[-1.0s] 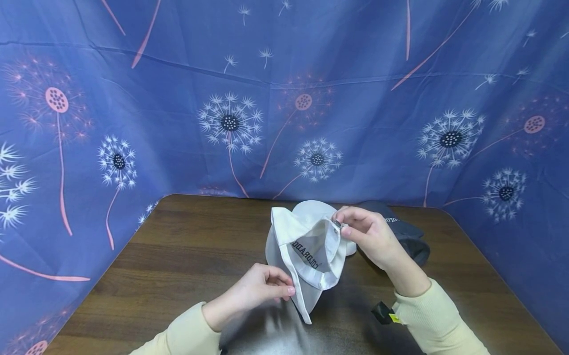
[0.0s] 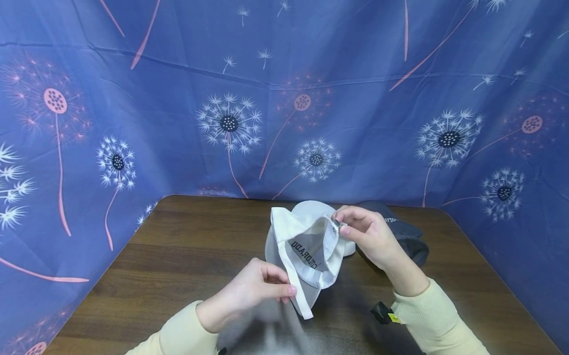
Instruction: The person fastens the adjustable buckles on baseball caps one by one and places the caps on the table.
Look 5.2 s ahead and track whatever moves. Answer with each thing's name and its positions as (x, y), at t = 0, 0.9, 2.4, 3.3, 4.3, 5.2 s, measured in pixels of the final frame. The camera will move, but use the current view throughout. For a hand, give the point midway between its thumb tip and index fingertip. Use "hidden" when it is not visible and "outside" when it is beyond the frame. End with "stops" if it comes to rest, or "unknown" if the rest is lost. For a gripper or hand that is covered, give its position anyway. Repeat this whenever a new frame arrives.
left hand: (301, 294) (292, 240) (304, 194) (305, 197) (303, 199) (312, 206)
right hand: (343, 228) (341, 224) (334, 213) (330, 214) (326, 217) (322, 218)

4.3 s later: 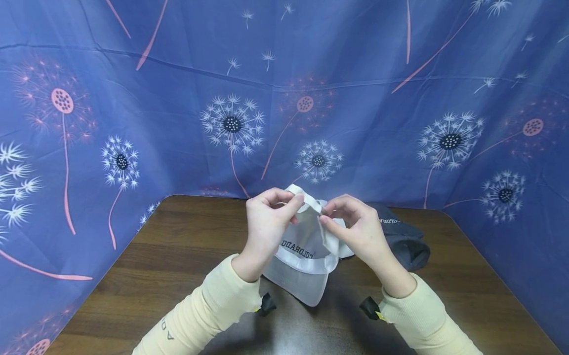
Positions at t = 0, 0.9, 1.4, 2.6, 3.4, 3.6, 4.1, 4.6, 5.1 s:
left hand: (306, 199) (315, 206) (314, 207) (315, 208) (317, 210) (317, 211) stops

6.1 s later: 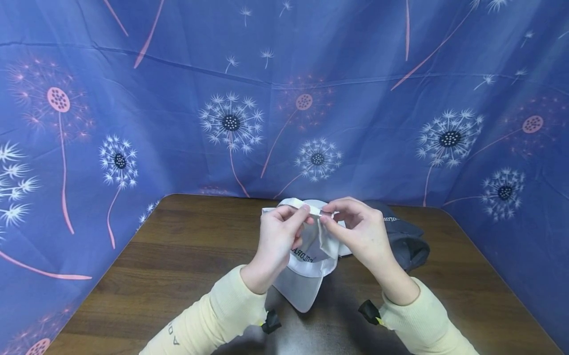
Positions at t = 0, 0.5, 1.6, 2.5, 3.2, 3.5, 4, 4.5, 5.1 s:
white baseball cap: (305, 255) (305, 256) (305, 256) (300, 254) (299, 254) (299, 254) (298, 254) (295, 252) (289, 247)
left hand: (316, 214) (321, 218) (322, 219) (320, 207) (326, 215) (326, 216) (324, 214) (319, 207) (316, 199)
right hand: (329, 216) (328, 217) (328, 218) (331, 217) (328, 216) (327, 215) (327, 213) (338, 206) (334, 205)

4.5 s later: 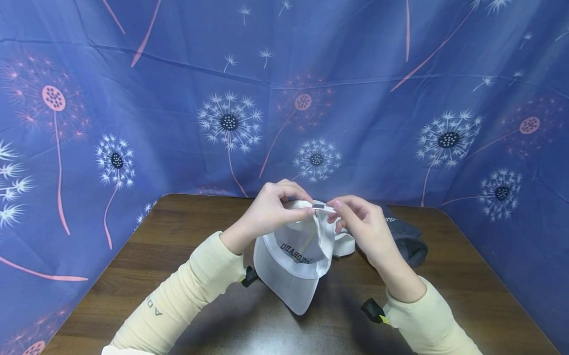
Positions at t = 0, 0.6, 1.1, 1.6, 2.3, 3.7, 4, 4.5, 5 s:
white baseball cap: (294, 253) (288, 249) (292, 250) (297, 254) (286, 259) (297, 251) (302, 249) (303, 260) (305, 273)
left hand: (319, 209) (315, 200) (314, 201) (312, 208) (308, 204) (310, 199) (308, 209) (313, 224) (315, 229)
right hand: (337, 207) (333, 206) (332, 206) (337, 212) (345, 210) (318, 212) (317, 216) (317, 225) (316, 228)

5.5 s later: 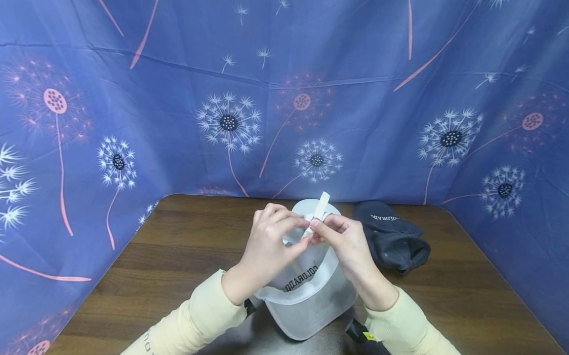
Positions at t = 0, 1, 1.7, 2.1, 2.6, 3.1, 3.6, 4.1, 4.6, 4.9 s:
white baseball cap: (304, 273) (305, 269) (306, 269) (303, 264) (290, 255) (274, 240) (260, 232) (252, 223) (251, 221) (246, 222)
left hand: (315, 233) (275, 239) (280, 259) (277, 253) (265, 243) (251, 225) (235, 209) (233, 193) stops
right hand: (318, 228) (321, 222) (318, 222) (318, 223) (321, 227) (324, 228) (320, 241) (316, 246) (285, 210) (269, 213)

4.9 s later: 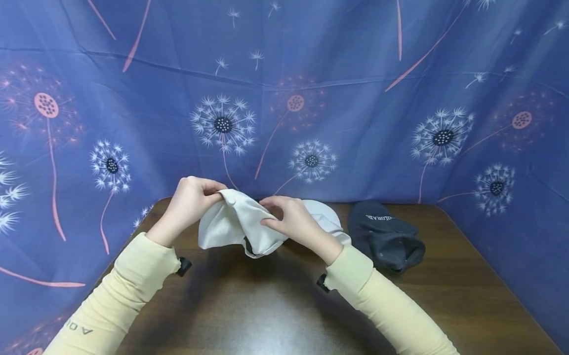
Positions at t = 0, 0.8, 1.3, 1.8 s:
left hand: (230, 194) (223, 206) (225, 216) (230, 216)
right hand: (264, 214) (256, 224) (260, 226) (262, 227)

